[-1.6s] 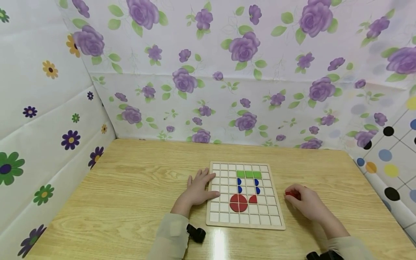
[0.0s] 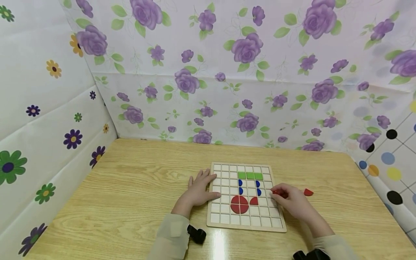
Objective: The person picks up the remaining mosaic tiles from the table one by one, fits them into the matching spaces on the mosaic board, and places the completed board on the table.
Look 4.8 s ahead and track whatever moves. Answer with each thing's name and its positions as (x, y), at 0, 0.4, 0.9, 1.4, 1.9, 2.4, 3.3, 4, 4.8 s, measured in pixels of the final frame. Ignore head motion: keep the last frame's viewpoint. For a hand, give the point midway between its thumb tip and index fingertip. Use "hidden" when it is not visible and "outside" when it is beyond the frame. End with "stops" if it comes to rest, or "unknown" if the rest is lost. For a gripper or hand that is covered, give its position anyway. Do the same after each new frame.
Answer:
red quarter-circle tile: (277, 192) (274, 193) (271, 193) (268, 195) (265, 196) (263, 199) stops
right hand: (267, 191) (264, 192) (262, 193) (260, 194) (257, 194) (256, 194) (256, 197) (258, 198) (260, 196)

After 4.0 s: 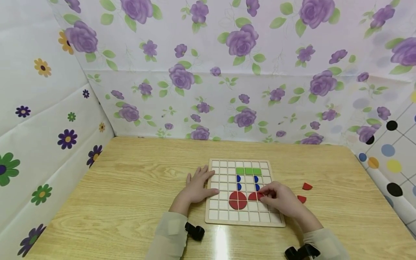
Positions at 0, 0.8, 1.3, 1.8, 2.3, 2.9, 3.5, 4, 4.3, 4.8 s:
right hand: (256, 194) (258, 192) (266, 189) (275, 187) (287, 186) (294, 191) (294, 197) stops

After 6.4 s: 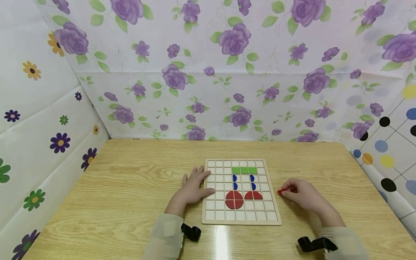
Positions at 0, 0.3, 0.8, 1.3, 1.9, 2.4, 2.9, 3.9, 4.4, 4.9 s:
red quarter-circle tile: (282, 192) (280, 191) (278, 190) (277, 189) (274, 187) (268, 189) (265, 191) (256, 197) (250, 202) (249, 203)
right hand: (277, 189) (275, 189) (274, 188) (273, 187) (269, 186) (264, 189) (261, 191) (253, 195) (248, 200) (246, 200)

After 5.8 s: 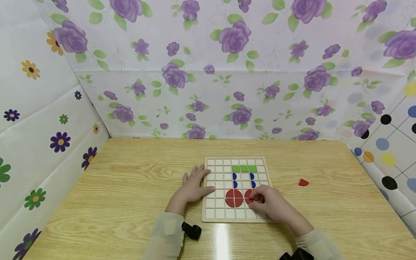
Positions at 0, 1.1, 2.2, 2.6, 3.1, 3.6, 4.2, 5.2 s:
right hand: (246, 201) (257, 190) (270, 181) (273, 179) (278, 178) (284, 174) (292, 172) (298, 181)

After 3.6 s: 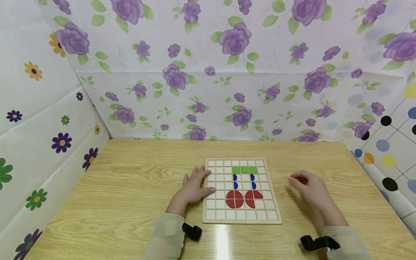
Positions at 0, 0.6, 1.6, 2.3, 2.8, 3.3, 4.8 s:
right hand: (285, 175) (292, 173) (298, 182) (299, 183) (299, 184) (299, 184) (293, 186)

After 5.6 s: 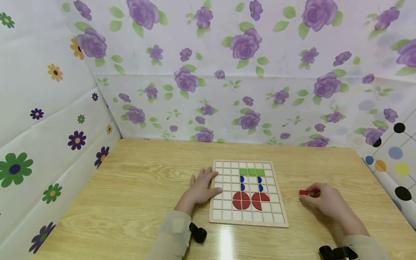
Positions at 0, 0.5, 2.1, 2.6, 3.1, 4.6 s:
red quarter-circle tile: (304, 192) (295, 193) (269, 198) (268, 198) (268, 198) hidden
right hand: (297, 193) (288, 194) (265, 198) (267, 199) (264, 193) (240, 193)

